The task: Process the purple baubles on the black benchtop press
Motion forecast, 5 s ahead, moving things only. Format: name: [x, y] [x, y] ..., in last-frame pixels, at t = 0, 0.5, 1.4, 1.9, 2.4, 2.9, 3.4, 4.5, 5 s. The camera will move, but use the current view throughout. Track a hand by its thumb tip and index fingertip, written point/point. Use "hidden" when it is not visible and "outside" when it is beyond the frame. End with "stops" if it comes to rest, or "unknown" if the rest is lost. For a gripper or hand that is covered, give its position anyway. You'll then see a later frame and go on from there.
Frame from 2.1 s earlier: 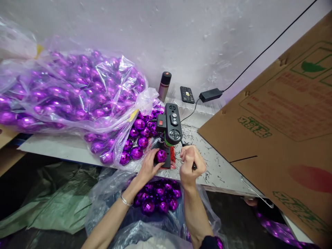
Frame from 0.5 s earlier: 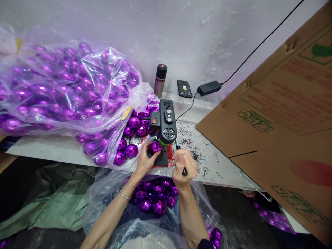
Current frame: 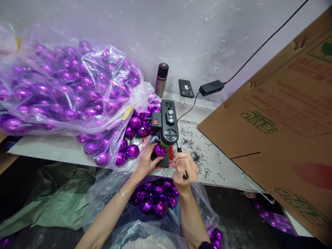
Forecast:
shiny purple bauble: [160, 150] [160, 150] [160, 151] [145, 175] hidden hidden hidden hidden hidden
shiny purple bauble: [133, 151] [133, 151] [133, 151] [134, 151] [144, 147] [153, 148] [157, 147] [161, 150] [160, 150]
left hand: [163, 156]/[158, 144] [163, 155]/[158, 144] [163, 155]/[159, 144] [138, 157]/[137, 147] [147, 151]/[144, 139] [154, 148]/[149, 142] [160, 152]/[155, 142] [163, 154]/[158, 143] [164, 155]/[158, 144]
right hand: [179, 160]/[173, 169] [178, 167]/[170, 171] [179, 163]/[171, 170] [180, 160]/[174, 170] [180, 161]/[172, 170] [179, 161]/[172, 169] [179, 161]/[171, 169] [179, 161]/[172, 169] [178, 167]/[170, 171]

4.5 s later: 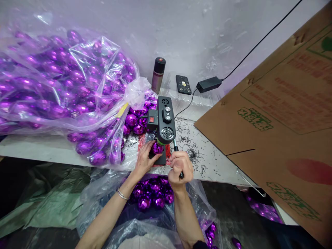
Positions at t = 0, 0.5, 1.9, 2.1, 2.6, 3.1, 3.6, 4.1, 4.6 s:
shiny purple bauble: [158, 148] [157, 148] [144, 185] hidden hidden hidden hidden hidden hidden
shiny purple bauble: hidden hidden hidden hidden [149, 153] [153, 147] [157, 148] stops
left hand: [161, 152]/[155, 141] [161, 153]/[155, 142] [141, 130]/[133, 125] [146, 130]/[139, 125] [153, 156]/[147, 146] [155, 151]/[151, 141] [159, 154]/[155, 141] [162, 156]/[155, 140] [160, 153]/[156, 142]

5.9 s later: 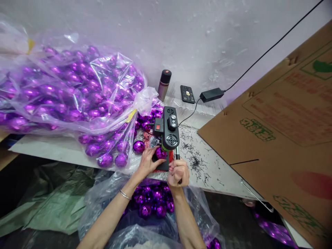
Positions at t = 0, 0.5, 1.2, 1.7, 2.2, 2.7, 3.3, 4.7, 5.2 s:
black press lever handle: [179, 175] [184, 174] [184, 174] [190, 169] [188, 172] [180, 174] [179, 175] [183, 174] [186, 173]
shiny purple bauble: [161, 153] [154, 167] hidden hidden hidden hidden hidden hidden hidden
shiny purple bauble: [139, 147] [139, 147] [150, 149] [158, 153] [161, 152] [162, 153] [162, 153] hidden hidden
left hand: [163, 158]/[159, 146] [146, 161]/[143, 149] [150, 144]/[147, 141] [159, 154]/[153, 145] [162, 157]/[157, 145] [163, 159]/[159, 147] [163, 159]/[159, 147] [152, 128]/[149, 121] [154, 162]/[146, 150]
right hand: [180, 170]/[172, 175] [183, 163]/[174, 174] [181, 163]/[173, 173] [186, 154]/[177, 164] [183, 160]/[175, 170] [179, 169]/[171, 175] [178, 171]/[170, 174] [181, 163]/[174, 174] [182, 161]/[174, 171]

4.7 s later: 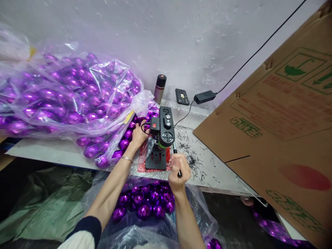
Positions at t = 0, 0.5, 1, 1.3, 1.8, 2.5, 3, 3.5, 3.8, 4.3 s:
black press lever handle: [178, 170] [181, 169] [182, 167] [182, 168] [181, 168] [180, 171] [176, 172] [175, 172] [175, 172] [172, 172]
shiny purple bauble: hidden [147, 160] [155, 155] [155, 153] [158, 153] stops
left hand: [149, 130]/[146, 123] [152, 162]/[144, 150] [157, 159]/[154, 149] [158, 156]/[155, 146] [161, 158]/[158, 147] stops
right hand: [176, 160]/[170, 170] [177, 158]/[170, 168] [178, 156]/[171, 166] [178, 156]/[171, 167] [177, 158]/[171, 168] [177, 160]/[170, 170] [175, 165]/[167, 172] [175, 168]/[167, 172] [176, 168]/[167, 172] [171, 168]/[165, 172]

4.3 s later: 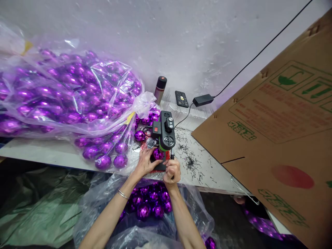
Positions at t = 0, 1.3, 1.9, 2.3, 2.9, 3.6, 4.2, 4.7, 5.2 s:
black press lever handle: [172, 173] [184, 169] [184, 169] [184, 170] [183, 170] [183, 170] [183, 172] [178, 173] [176, 174]
shiny purple bauble: [140, 136] [140, 144] [153, 152] [155, 152] [150, 151] [157, 154] stops
left hand: [160, 160]/[156, 148] [142, 141]/[139, 137] [156, 155]/[151, 146] [156, 157]/[153, 146] [153, 157]/[148, 145] [156, 159]/[155, 147] [160, 159]/[156, 147] stops
right hand: [172, 169]/[165, 173] [181, 157]/[173, 168] [181, 157]/[173, 168] [180, 159]/[173, 170] [179, 160]/[172, 170] [179, 160]/[173, 170] [179, 160]/[172, 170] [176, 166]/[169, 172] [175, 170]/[167, 174]

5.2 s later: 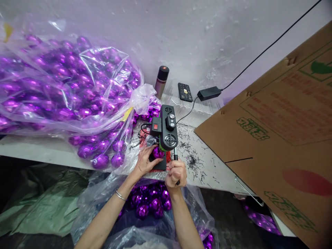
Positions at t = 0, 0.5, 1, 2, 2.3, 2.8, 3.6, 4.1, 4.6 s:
black press lever handle: [177, 176] [174, 175] [189, 172] [182, 176] [182, 176] [188, 172] stops
shiny purple bauble: [158, 153] [158, 152] [157, 160] hidden hidden hidden hidden hidden hidden
shiny purple bauble: hidden hidden hidden [132, 120] [128, 133] [152, 154] [149, 152] [155, 150] [158, 150]
left hand: [161, 158]/[157, 146] [161, 157]/[157, 146] [159, 168]/[156, 153] [134, 119]/[132, 114] [129, 133]/[131, 129] [154, 151]/[153, 146] [151, 154]/[148, 145] [157, 155]/[153, 144] [160, 157]/[156, 145]
right hand: [176, 172]/[168, 175] [172, 172]/[165, 175] [185, 159]/[176, 170] [180, 163]/[172, 175] [180, 163]/[172, 175] [183, 157]/[176, 169] [184, 157]/[176, 168] [183, 159]/[175, 169] [183, 158]/[173, 167]

